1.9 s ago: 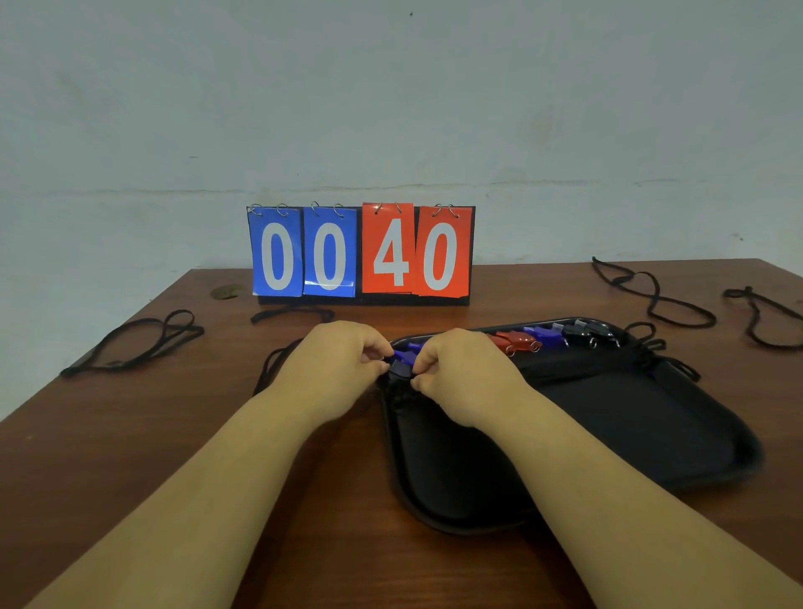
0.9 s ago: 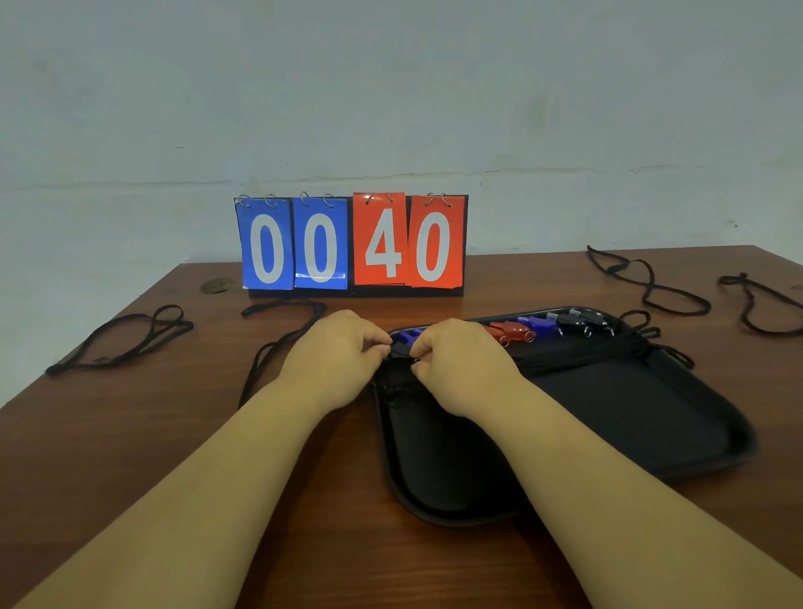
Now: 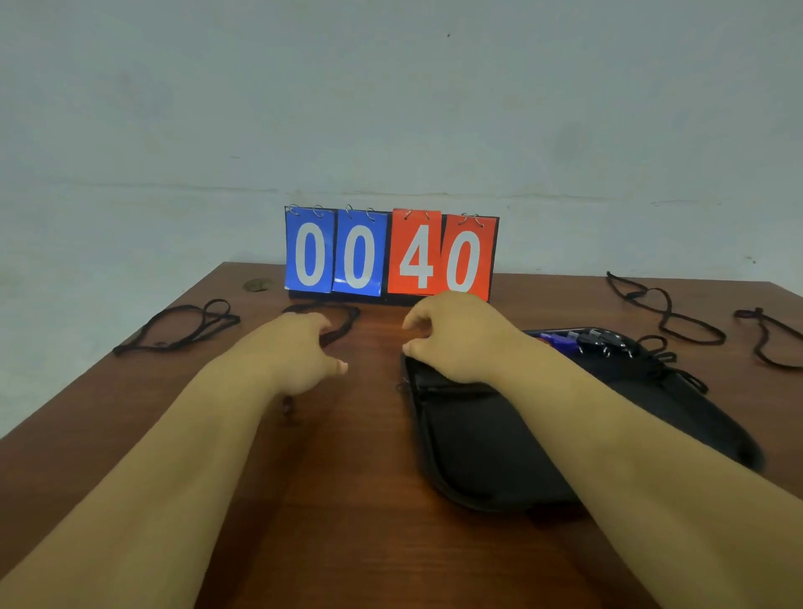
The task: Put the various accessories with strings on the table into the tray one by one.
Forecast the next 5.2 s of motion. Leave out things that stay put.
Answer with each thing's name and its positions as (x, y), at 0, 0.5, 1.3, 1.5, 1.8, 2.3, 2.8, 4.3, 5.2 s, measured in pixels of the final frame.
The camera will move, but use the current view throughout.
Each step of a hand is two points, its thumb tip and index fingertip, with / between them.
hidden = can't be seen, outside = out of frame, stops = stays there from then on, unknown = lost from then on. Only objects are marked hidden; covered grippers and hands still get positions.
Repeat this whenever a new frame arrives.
black lanyard cord: (336, 331) (291, 361) (427, 319) (504, 328) (541, 351) (557, 380) (552, 383) hidden hidden
black lanyard cord: (182, 328) (182, 328) (182, 328) (182, 328) (182, 328) (182, 328) (182, 328) (182, 328) (334, 386)
left hand: (349, 363)/(329, 324) (275, 382)/(281, 366) (366, 319)/(367, 319) (412, 336)/(418, 333) (437, 358)/(438, 357) (452, 383)/(453, 383) (443, 384)/(445, 388) (252, 350)/(226, 316) (298, 402)/(315, 394)
right hand: (403, 342)/(401, 323) (312, 359)/(294, 355) (492, 308)/(490, 315) (575, 310)/(570, 316) (620, 333)/(623, 338) (640, 361)/(639, 362) (636, 371)/(633, 378) (323, 352)/(326, 325) (340, 394)/(327, 386)

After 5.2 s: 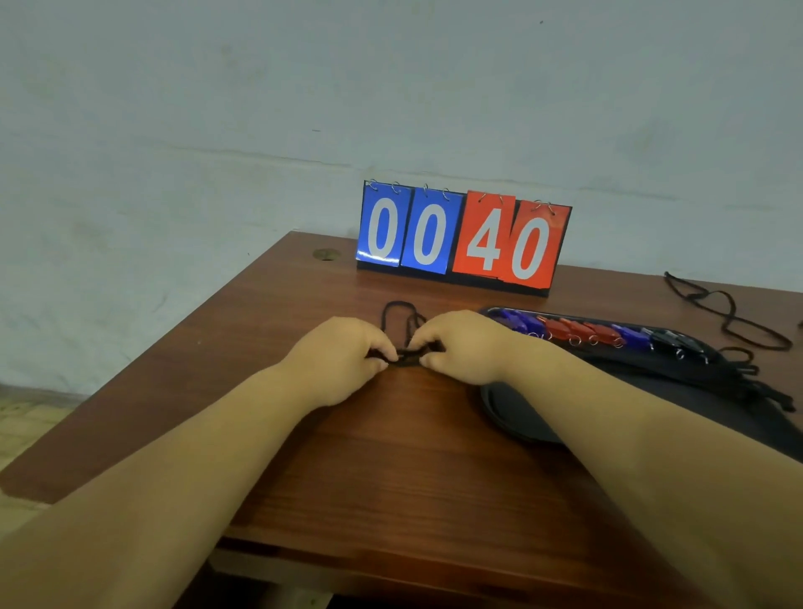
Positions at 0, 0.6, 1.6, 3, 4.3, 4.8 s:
black lanyard cord: (405, 353) (477, 309) (544, 387) (554, 360) (548, 347) (543, 349)
left hand: (385, 359)/(399, 354) (462, 324)/(466, 316) (545, 370)/(549, 365) (563, 355)/(568, 358) (555, 340)/(561, 337) (490, 330)/(505, 328)
right hand: (422, 357)/(407, 349) (532, 302)/(531, 308) (585, 386)/(571, 365) (587, 376)/(578, 354) (591, 356)/(593, 352) (632, 352)/(631, 355)

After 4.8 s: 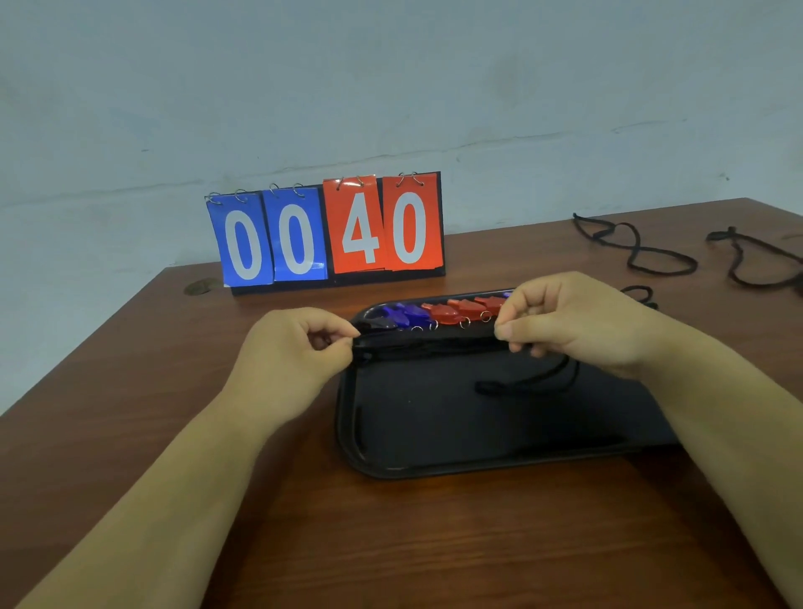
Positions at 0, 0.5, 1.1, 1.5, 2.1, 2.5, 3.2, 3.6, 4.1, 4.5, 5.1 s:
black lanyard cord: (429, 342) (449, 323) (489, 331) (487, 337) hidden hidden hidden hidden hidden hidden hidden
black lanyard cord: hidden outside outside outside outside outside outside (792, 260) (640, 226) (527, 221) (487, 283)
left hand: (345, 343)/(359, 337) (318, 341)/(332, 341) (349, 340)/(367, 338) (357, 348)/(370, 343) (417, 335)/(420, 309) (618, 285)/(612, 263) (799, 303)/outside outside (648, 221)/(666, 220) (489, 241)/(506, 232) (404, 268)/(416, 276)
right hand: (500, 331)/(499, 335) (571, 294)/(570, 299) (626, 295)/(630, 304) (627, 311)/(632, 320) (600, 286)/(607, 273) (731, 283)/(732, 263) outside outside (719, 177)/(722, 180) (605, 184)/(606, 188) (577, 273)/(579, 278)

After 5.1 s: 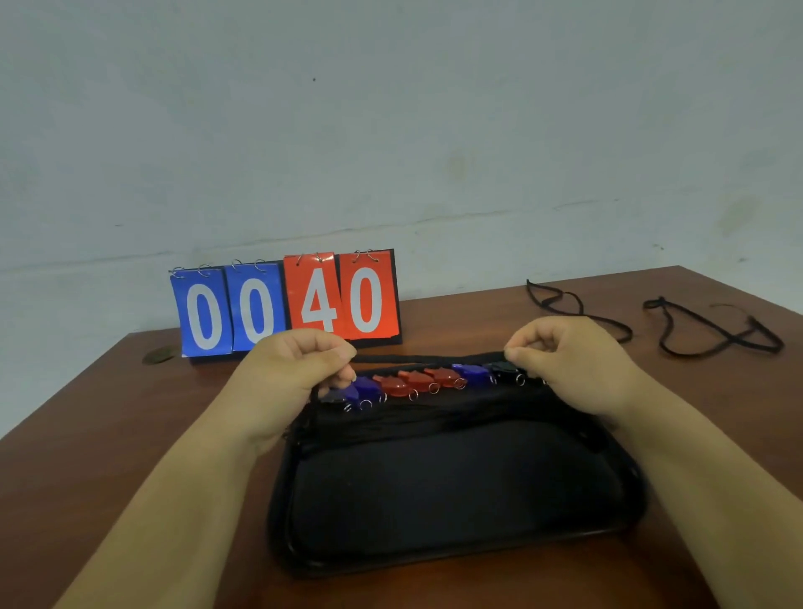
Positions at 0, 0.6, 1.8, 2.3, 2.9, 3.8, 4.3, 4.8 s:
black lanyard cord: (429, 359) (430, 369) (423, 359) (419, 389) (411, 430) hidden hidden hidden
left hand: (343, 352)/(354, 359) (368, 367)/(375, 363) (344, 361)/(347, 362) (319, 402)/(317, 409) (311, 439)/(308, 441) (343, 402)/(338, 389) (551, 341)/(553, 313) (580, 320)/(579, 285)
right hand: (509, 352)/(509, 358) (486, 373)/(483, 348) (495, 344)/(496, 349) (514, 363)/(519, 368) (513, 406)/(519, 409) (534, 358)/(532, 346) (606, 351)/(594, 327) (631, 359)/(615, 356)

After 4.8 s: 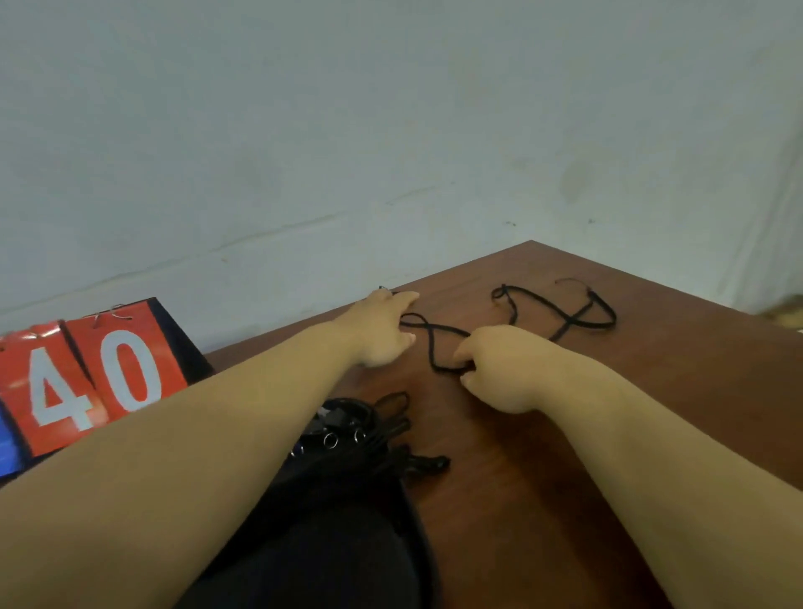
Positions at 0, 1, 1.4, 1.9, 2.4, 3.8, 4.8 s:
black lanyard cord: (432, 331) (420, 362) (427, 364) (425, 356) (296, 413) (193, 529) (240, 513)
left hand: (416, 333)/(414, 290) (377, 346)/(402, 314) (392, 356)/(387, 364) (390, 339)/(392, 349) (227, 416)/(243, 411) outside/(7, 596) (98, 568)/(84, 569)
right hand: (465, 375)/(455, 370) (461, 381)/(450, 389) (434, 381)/(440, 348) (410, 390)/(426, 319) (337, 438)/(339, 425) (324, 475)/(327, 472) (329, 466)/(336, 441)

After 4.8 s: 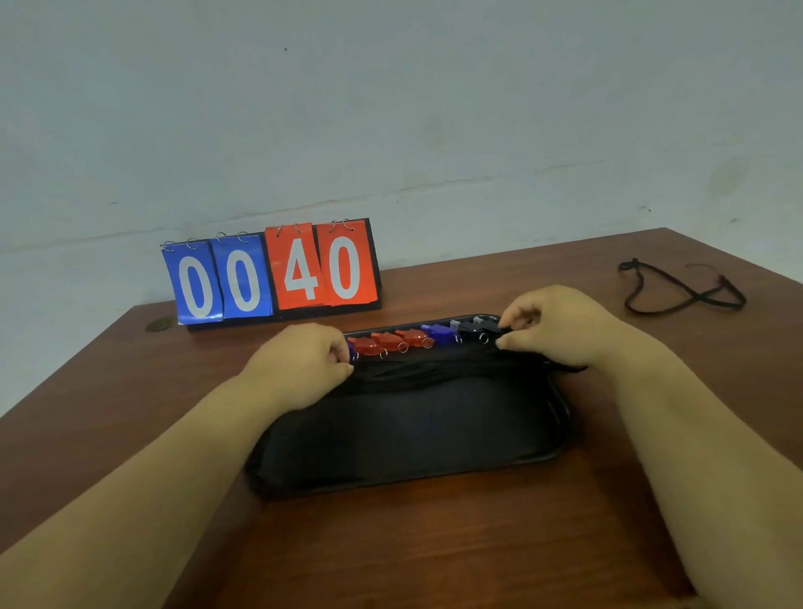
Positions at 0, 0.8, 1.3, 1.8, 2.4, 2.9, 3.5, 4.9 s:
black lanyard cord: (680, 288) (680, 288) (660, 280) (634, 278) (341, 329) (338, 370) (357, 370) hidden
left hand: (351, 368)/(346, 365) (605, 288)/(605, 251) (626, 278)/(627, 278) (592, 273)/(592, 266) (317, 346)/(321, 342) (280, 383)/(286, 383) (275, 389)/(280, 395) (284, 358)/(260, 332)
right hand: (496, 345)/(502, 332) (633, 296)/(665, 265) (656, 307)/(664, 303) (583, 300)/(593, 275) (393, 329)/(392, 331) (431, 357)/(426, 358) (472, 336)/(484, 342) (482, 335)/(512, 305)

